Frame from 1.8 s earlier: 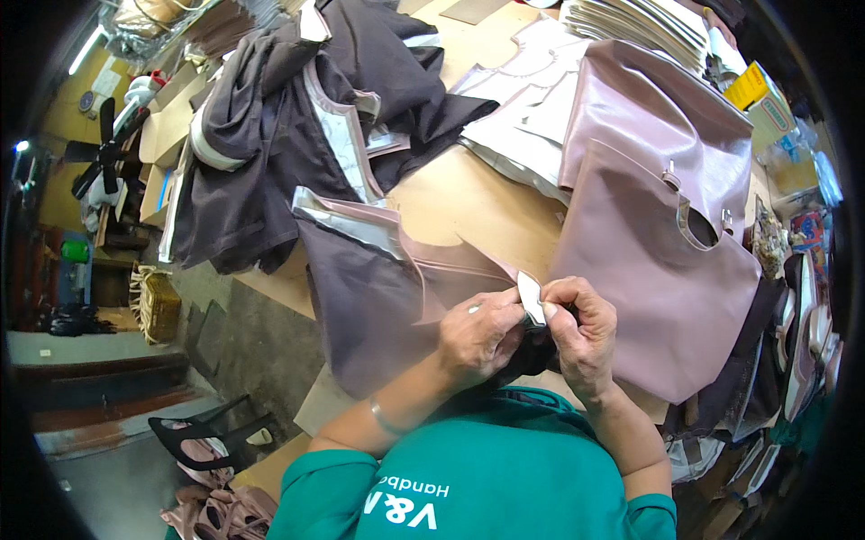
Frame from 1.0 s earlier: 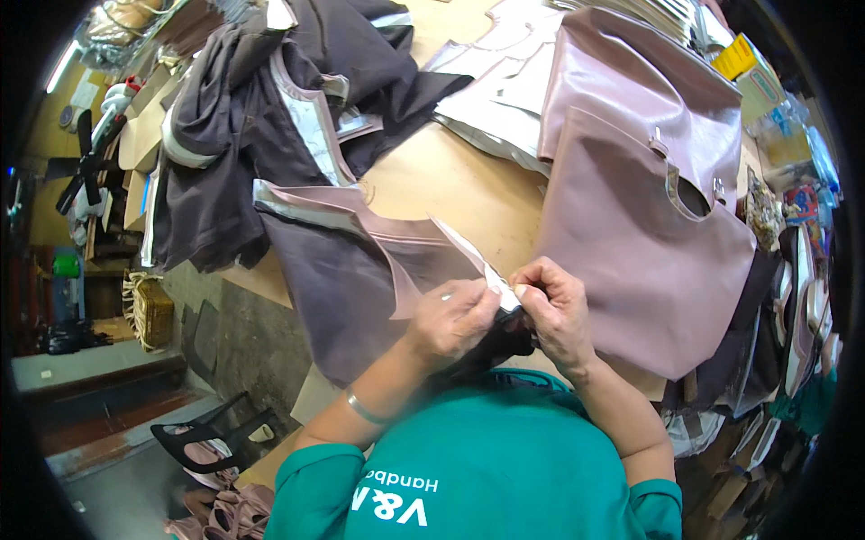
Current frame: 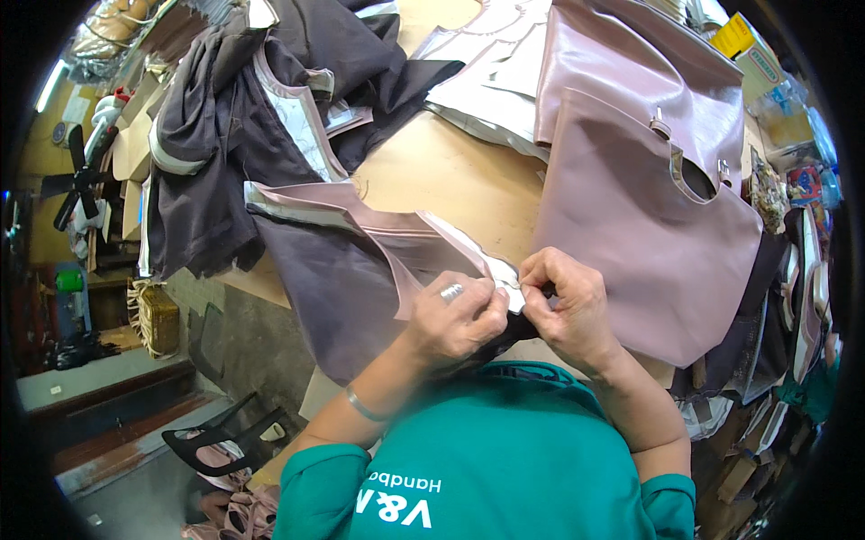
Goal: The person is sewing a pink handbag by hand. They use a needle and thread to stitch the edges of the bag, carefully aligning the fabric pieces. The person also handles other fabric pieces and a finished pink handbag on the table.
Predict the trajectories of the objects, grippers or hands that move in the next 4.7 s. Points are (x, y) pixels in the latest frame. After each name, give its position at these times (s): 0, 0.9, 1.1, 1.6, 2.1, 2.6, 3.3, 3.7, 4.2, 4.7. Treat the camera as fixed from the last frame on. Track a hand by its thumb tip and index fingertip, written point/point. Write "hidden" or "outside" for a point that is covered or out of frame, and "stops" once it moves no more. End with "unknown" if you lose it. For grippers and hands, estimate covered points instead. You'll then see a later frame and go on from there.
dark bag lining with pink and white trim: (354, 286) (358, 274) (355, 269) (387, 288) (437, 302) (425, 300) (370, 186) (391, 169) (401, 159) (390, 160)
left hand: (495, 315)/(501, 299) (471, 326)/(479, 312) (462, 320)/(481, 306) (480, 296)/(470, 264) (388, 245)/(390, 217) (332, 238)/(324, 227) (347, 257)/(360, 228) (442, 276)/(436, 250) (460, 271)/(459, 261) (435, 272)/(438, 261)
right hand: (529, 290)/(536, 288) (551, 345)/(551, 336) (566, 349)/(565, 333) (561, 272)/(550, 247) (603, 236)/(591, 221) (605, 231)/(594, 216) (433, 313)/(421, 277) (471, 302)/(463, 286) (486, 296)/(478, 273) (464, 288)/(457, 275)

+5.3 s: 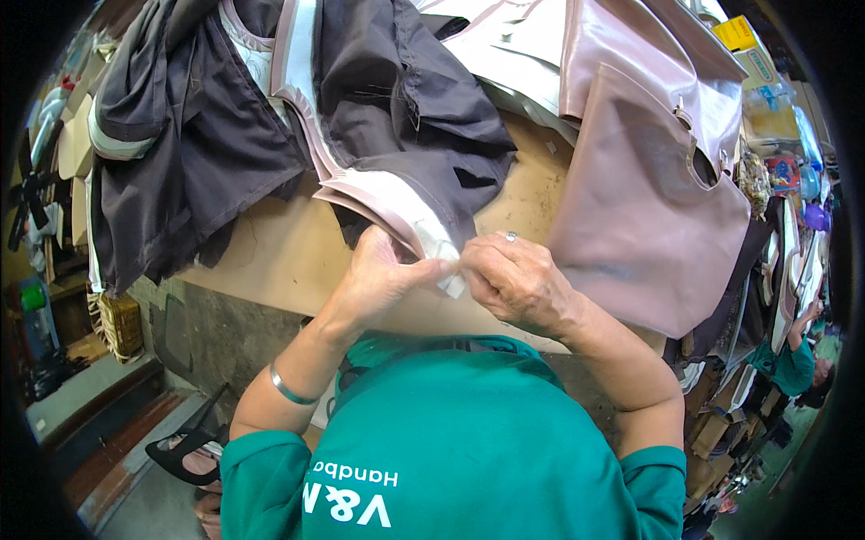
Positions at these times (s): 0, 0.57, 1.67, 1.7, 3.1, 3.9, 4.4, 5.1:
dark bag lining with pink and white trim: (399, 121) (403, 124) (402, 129) (403, 129) (406, 129) (423, 126) (436, 123) (413, 126)
black thread snips: hidden hidden hidden hidden hidden (595, 319) (595, 319) (578, 326)
left hand: (451, 268)/(446, 245) (455, 266)/(455, 250) (450, 269)/(448, 251) (451, 269)/(449, 251) (441, 255)/(444, 242) (417, 256)/(440, 279) (434, 291)/(436, 277) (403, 312)/(387, 287)
right hand: (478, 286)/(469, 258) (474, 281)/(481, 267) (480, 289)/(472, 270) (479, 294)/(471, 276) (497, 292)/(498, 274) (675, 204)/(679, 194) (590, 308)/(589, 300) (559, 332)/(562, 324)

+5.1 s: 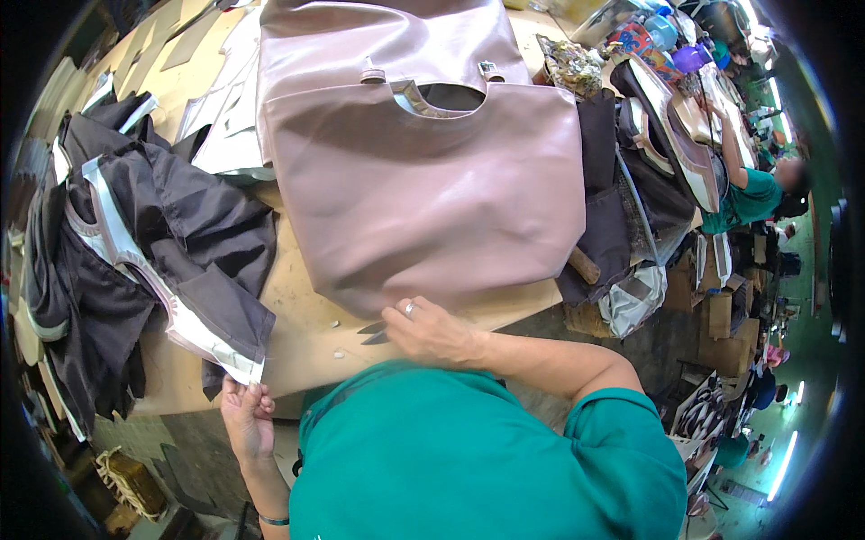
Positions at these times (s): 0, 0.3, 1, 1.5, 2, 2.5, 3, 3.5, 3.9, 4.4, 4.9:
dark bag lining with pink and white trim: (189, 243) (187, 257) (192, 275) (205, 284) (199, 285) (198, 282) (211, 299) (217, 297) (206, 289) (242, 293) (240, 299)
black thread snips: (378, 332) (340, 341) (267, 342) (275, 348) (282, 353) (288, 357) hidden hidden hidden (358, 321) (358, 321)
left hand: (252, 381)/(240, 366) (232, 402)/(216, 389) (253, 423)/(247, 404) (261, 397)/(257, 390) (250, 411)/(251, 414) (240, 402)/(227, 393) (248, 360)/(233, 342) (230, 349)/(242, 349) (232, 342)/(230, 328) (177, 283)/(171, 263) (170, 299)/(162, 281)
right hand: (405, 339)/(404, 331) (353, 337)/(350, 337) (300, 348)/(287, 338) (270, 379)/(254, 366) (276, 398)/(260, 388) (319, 351)/(306, 338) (272, 371)/(243, 334) (246, 328)/(246, 342) (271, 350)/(265, 332) (313, 392)/(293, 379) (313, 372)/(290, 358)

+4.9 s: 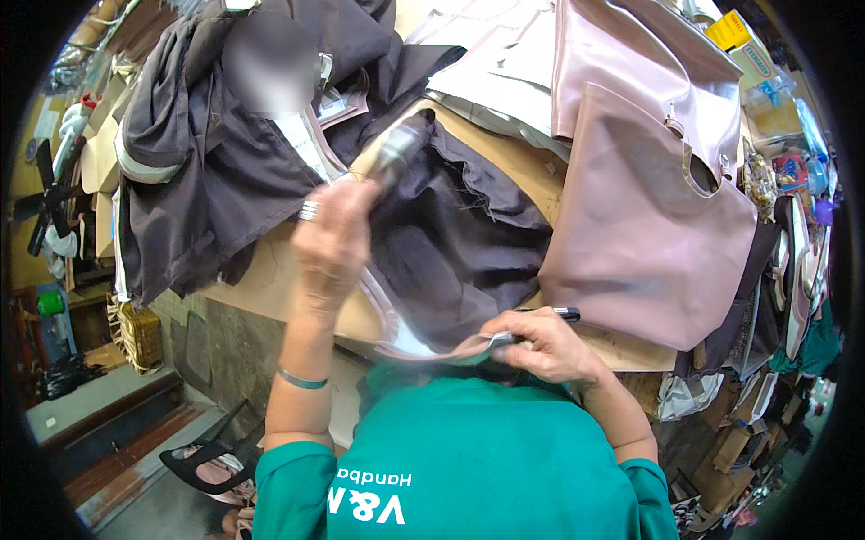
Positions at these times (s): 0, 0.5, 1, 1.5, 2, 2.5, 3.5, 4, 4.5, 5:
dark bag lining with pink and white trim: (446, 243) (418, 208) (427, 202) (550, 178) (534, 157) (520, 149) (394, 208) (370, 186) (378, 193) (387, 131)
left hand: (358, 204)/(372, 182) (298, 307)/(290, 284) (373, 296)/(365, 265) (334, 94)/(348, 56) (299, 96)/(316, 70) (397, 184)/(389, 93) (422, 307)/(402, 291) (355, 246)/(341, 223) (282, 202)/(266, 163) (256, 215)/(240, 170)
right hand: (507, 354)/(488, 330) (653, 247)/(654, 230) (652, 189)/(644, 165) unknown

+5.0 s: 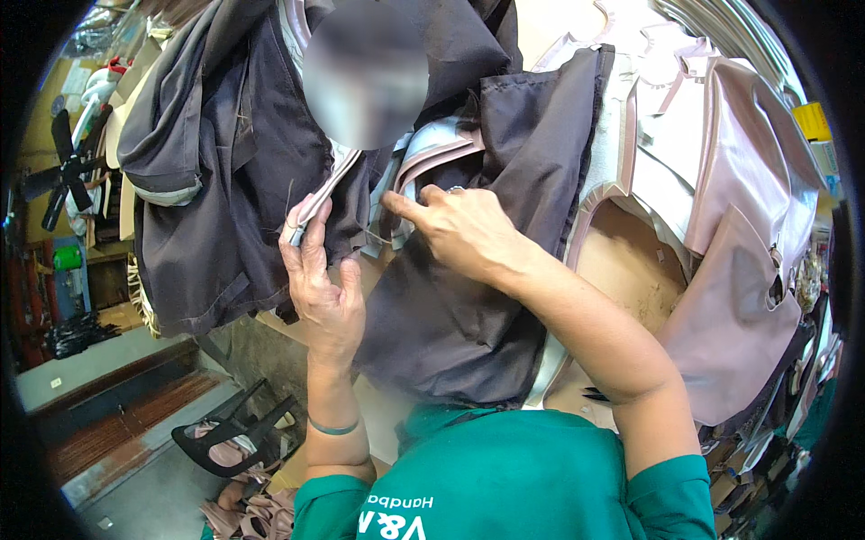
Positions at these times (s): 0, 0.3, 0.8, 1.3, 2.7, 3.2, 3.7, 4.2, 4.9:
dark bag lining with pink and white trim: (435, 155) (456, 159) (616, 345) (630, 353) (612, 382) (596, 362) (590, 371) (590, 370) (606, 439)
left hand: (340, 260)/(324, 203) (354, 266)/(328, 217) (464, 288)/(451, 253) (570, 342)/(587, 286) (526, 352)/(530, 307) (452, 267)/(454, 249) (471, 294)/(464, 266) (470, 301)/(461, 270) (355, 375)/(354, 356)
right hand: (433, 226)/(392, 193) (485, 182)/(447, 154) (773, 455)/(753, 438) (737, 425)/(721, 417) (750, 422)/(755, 401) (746, 380)/(751, 358) (752, 373)/(765, 341) (753, 364)/(756, 344) (780, 398)/(784, 378)

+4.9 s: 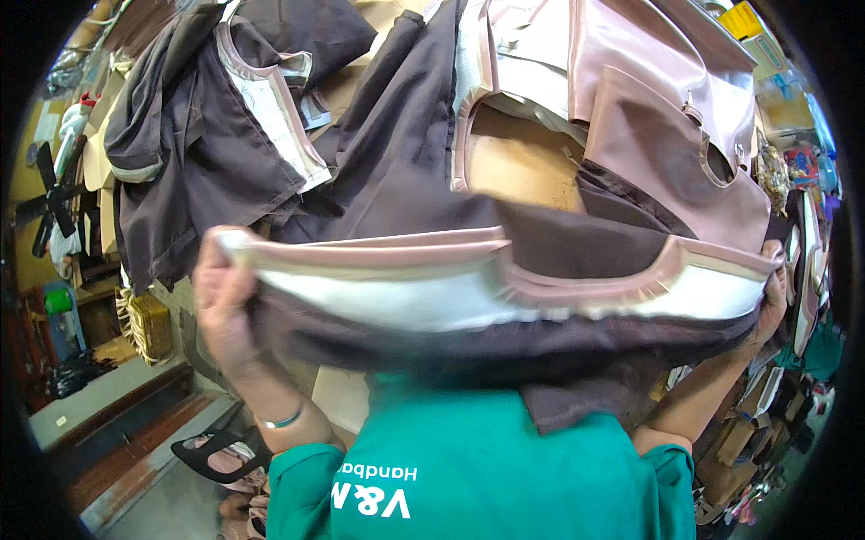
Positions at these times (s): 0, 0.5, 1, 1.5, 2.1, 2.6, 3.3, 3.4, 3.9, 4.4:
dark bag lining with pink and white trim: (406, 135) (406, 135) (406, 135) (406, 135) (394, 89) (387, 40) stops
dark bag lining with pink and white trim: (500, 304) (443, 257) (439, 251) (434, 255) (504, 251) (524, 229) (519, 239) (512, 245) (533, 241) (533, 241)
pink leather handbag: (676, 175) (676, 175) (676, 175) (676, 175) (676, 175) (676, 175) (676, 175) (676, 175) (678, 220) (753, 181)
pink leather handbag: (665, 47) (665, 47) (665, 47) (665, 47) (665, 47) (665, 47) (665, 47) (665, 47) (672, 55) (628, 59)
white panel with pink edging: hidden hidden (529, 3) (529, 3) (529, 3) outside outside outside outside outside
left hand: (245, 259)/(243, 242) (240, 230)/(241, 219) (519, 219)/(524, 159) (474, 212)/(484, 204) (482, 154)/(476, 132) (516, 54)/(495, 34) outside (457, 15)/outside (608, 57)/(588, 41) (585, 72)/(568, 40)
right hand: (765, 275)/(762, 253) (628, 198)/(616, 176) (615, 216)/(599, 210) (590, 236)/(572, 226) (674, 358)/(637, 347) (637, 288)/(624, 265) (642, 229)/(637, 217) (631, 236)/(625, 220) (685, 188)/(701, 165) (797, 221)/(810, 207)

